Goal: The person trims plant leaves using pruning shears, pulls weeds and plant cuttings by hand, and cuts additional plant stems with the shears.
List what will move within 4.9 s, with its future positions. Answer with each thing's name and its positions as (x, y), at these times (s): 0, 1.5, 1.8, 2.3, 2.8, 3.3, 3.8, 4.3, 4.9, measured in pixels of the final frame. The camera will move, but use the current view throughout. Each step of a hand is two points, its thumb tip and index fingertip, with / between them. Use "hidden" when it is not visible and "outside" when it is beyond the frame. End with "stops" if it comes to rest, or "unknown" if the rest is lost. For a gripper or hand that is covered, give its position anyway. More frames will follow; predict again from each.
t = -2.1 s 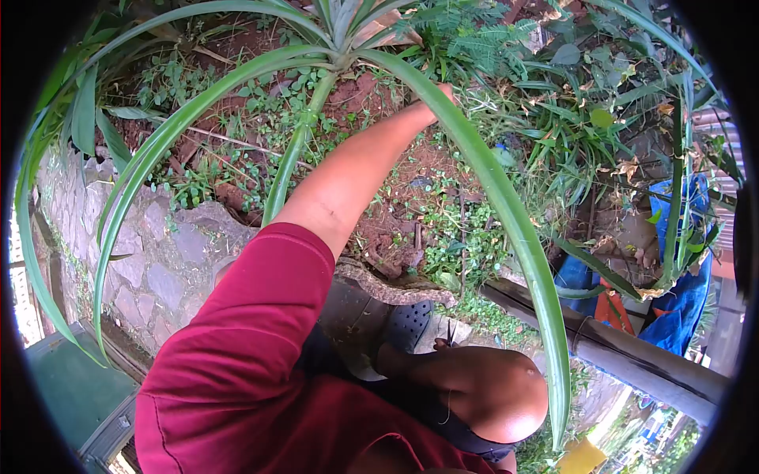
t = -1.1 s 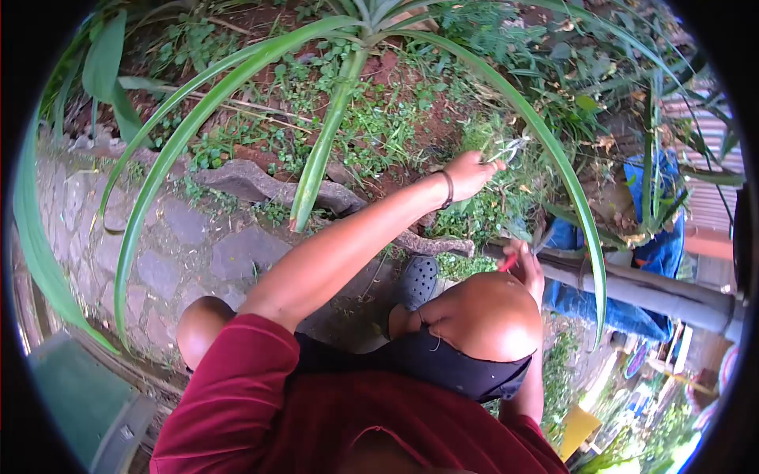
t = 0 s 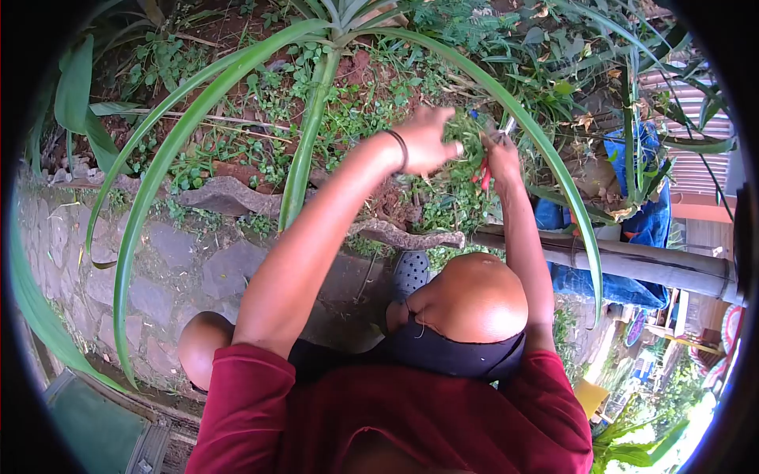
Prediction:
red-handled pruning shears: (491, 156) (547, 391) (548, 379) (548, 346) (432, 165) (361, 159) (357, 118) (350, 124) (422, 161)
bunch of grassy weeds: (466, 142) (539, 363) (539, 362) hidden hidden hidden hidden hidden hidden
small broad-leafed weed sprig: hidden (385, 128) (385, 128) (385, 128) (385, 128) (371, 132) (357, 135) (342, 140) (412, 173)
left hand: (460, 149)/(448, 111) (415, 86)/(404, 71) (417, 78)/(401, 64) (493, 123)/(481, 108) (445, 87)/(411, 64) (477, 72)/(443, 42) (486, 47)/(456, 31) (463, 32)/(437, 21) (401, 27)/(387, 26)
right hand: (481, 136)/(487, 131) (541, 368)/(552, 362) (543, 372)/(553, 345) (546, 335)/(541, 327) (418, 180)/(436, 146) (359, 173)/(360, 166) (370, 132)/(352, 108) (337, 140)/(339, 124) (405, 161)/(399, 160)

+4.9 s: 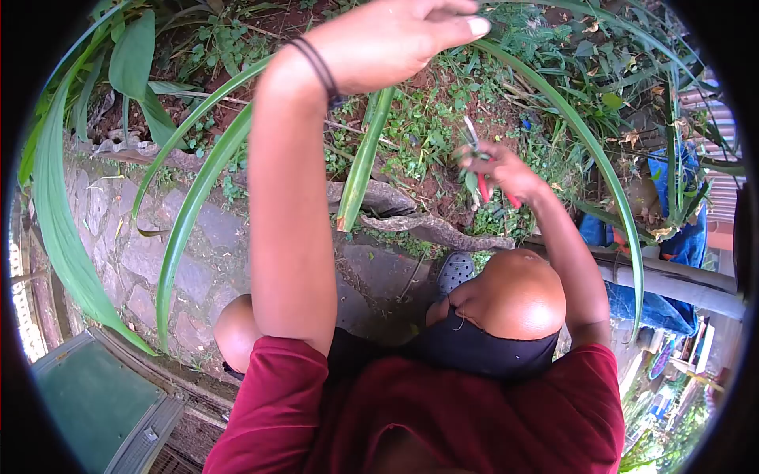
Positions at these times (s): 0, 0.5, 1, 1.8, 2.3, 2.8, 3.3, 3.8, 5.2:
red-handled pruning shears: (482, 164) (449, 94) (446, 69) (446, 79) (453, 76) (524, 142) (527, 209) (536, 185) (446, 67)
long pineapple leaf with a blunt tip: (366, 154) (367, 146) (370, 133) (354, 140) (359, 140) (359, 140) (356, 143) (362, 137) (366, 128)
small broad-leafed weed sprig: (470, 175) (441, 107) (436, 99) (429, 87) (443, 94) (526, 117) (508, 219) (491, 183) hidden
left hand: (481, 31)/(461, 29) (402, 63)/(373, 62) (408, 67)/(398, 74) (396, 65)/(400, 77) (408, 57)/(411, 70) (407, 63)/(411, 76) (405, 64)/(411, 76) (406, 65)/(411, 76) (399, 63)/(405, 70)
right hand: (465, 161)/(459, 161) (423, 85)/(444, 93) (409, 66)/(428, 62) (400, 68)/(427, 74) (437, 82)/(443, 80) (533, 125)/(507, 126) (538, 215)/(494, 202) (533, 222)/(505, 174) (432, 76)/(461, 92)

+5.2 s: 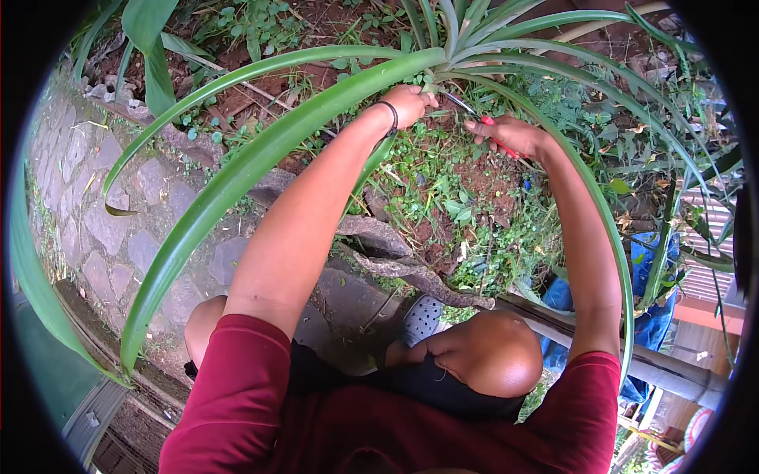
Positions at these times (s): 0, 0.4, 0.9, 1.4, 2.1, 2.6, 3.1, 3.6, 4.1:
red-handled pruning shears: (479, 117) (470, 112) (468, 121) (467, 120) (455, 108) (456, 114) (460, 120) (474, 147) (453, 161)
left hand: (432, 98)/(435, 105) (431, 98)/(435, 104) (432, 99)/(435, 104) (432, 99)/(435, 106) (433, 98)/(436, 104) (430, 100)/(434, 99) (416, 111)/(434, 107) (430, 98)/(436, 106) (429, 100)/(435, 107)
right hand: (465, 124)/(483, 145) (457, 121)/(478, 139) (453, 123)/(469, 149) (453, 123)/(467, 140) (442, 120)/(470, 136) (437, 117)/(459, 135) (450, 129)/(465, 142) (459, 161)/(492, 139) (447, 184)/(477, 165)

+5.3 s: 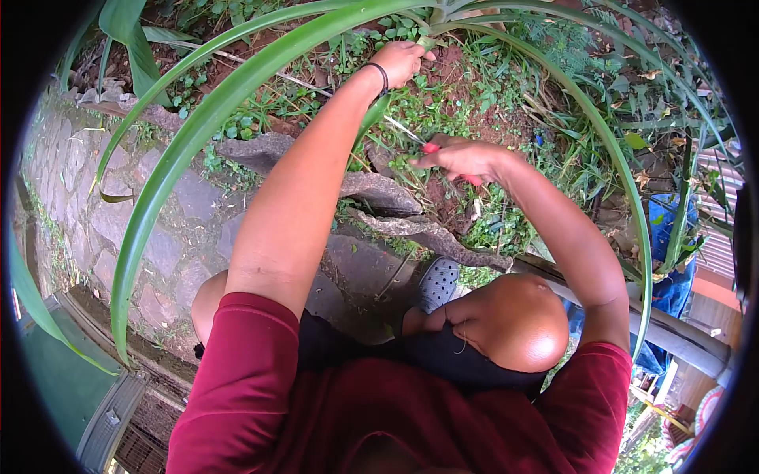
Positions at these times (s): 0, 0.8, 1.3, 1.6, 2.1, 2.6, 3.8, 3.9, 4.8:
red-handled pruning shears: (427, 147) (489, 85) (482, 72) (479, 66) (470, 60) (459, 62) (453, 56) (453, 58) (456, 75)
long pineapple leaf with a blunt tip: (374, 115) (377, 116) (379, 114) (381, 114) (380, 114) (378, 116) (370, 122) (371, 120) (343, 58)
left hand: (425, 51)/(435, 59) (431, 49)/(436, 59) (429, 45)/(435, 57) (429, 45)/(434, 55) (428, 45)/(433, 57) (422, 58)/(435, 52) (427, 51)/(424, 61) (428, 51)/(424, 61) (405, 48)/(406, 48)
right hand: (413, 160)/(429, 164) (470, 77)/(473, 89) (465, 71)/(483, 90) (458, 68)/(483, 84) (454, 73)/(488, 86) (439, 65)/(457, 82) (442, 64)/(470, 69) (440, 65)/(470, 71) (434, 64)/(442, 85)

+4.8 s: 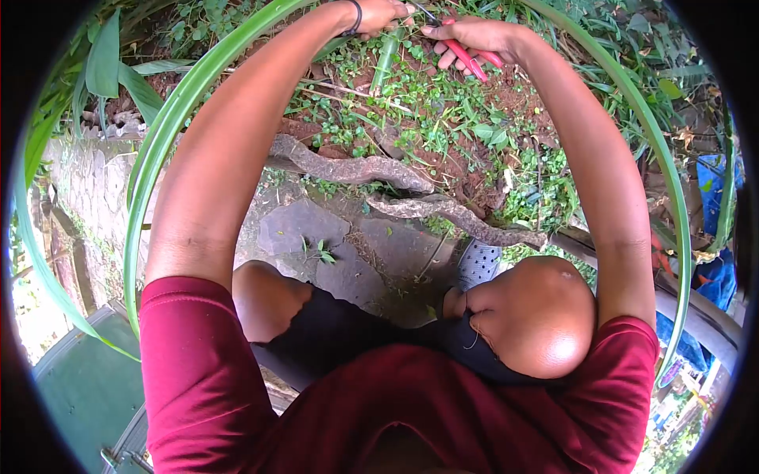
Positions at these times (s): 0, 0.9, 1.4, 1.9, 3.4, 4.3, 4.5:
red-handled pruning shears: (451, 38) (459, 42) (456, 41) (454, 44) (630, 208) hidden hidden
long pineapple leaf with a blunt tip: (334, 46) (409, 14) (407, 17) (360, 22) (587, 173) hidden hidden
left hand: (394, 21)/(398, 22) (413, 20)/(409, 24) (416, 21)/(410, 25) (366, 30)/(355, 42) (202, 83)/(214, 76) (226, 23)/(223, 15) (161, 27)/(184, 3)
right hand: (420, 32)/(441, 51) (434, 25)/(458, 54) (427, 30)/(446, 54) (423, 36)/(443, 51) (605, 212)/(607, 222) (537, 312)/(536, 311) (503, 324)/(503, 323)

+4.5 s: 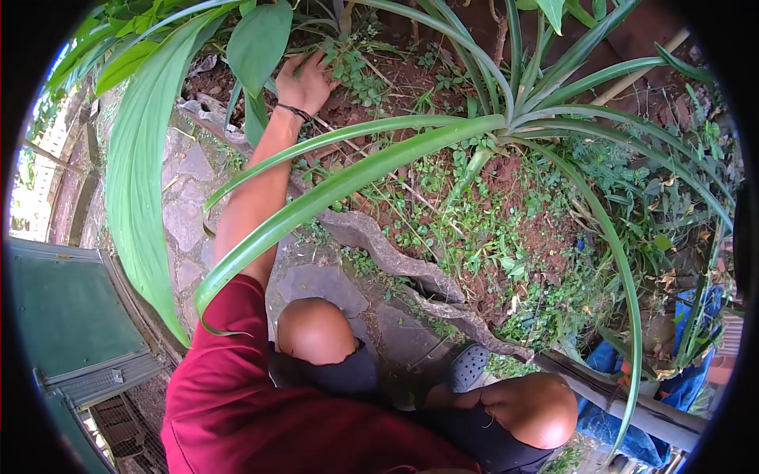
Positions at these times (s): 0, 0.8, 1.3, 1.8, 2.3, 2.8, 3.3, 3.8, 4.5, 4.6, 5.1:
clump of leafy weeds: (353, 69) (361, 86) (397, 99) (395, 93) (383, 96) (317, 136) (251, 372) hidden hidden hidden hidden
left hand: (307, 57)/(332, 47) (354, 102)/(360, 86) (385, 100)/(380, 97) (383, 89)/(375, 107) (369, 100)/(372, 98) (311, 138)/(315, 151) (252, 346)/(258, 354) (265, 357)/(272, 360) (307, 346)/(320, 344) (308, 344)/(324, 340) (306, 353)/(347, 340)

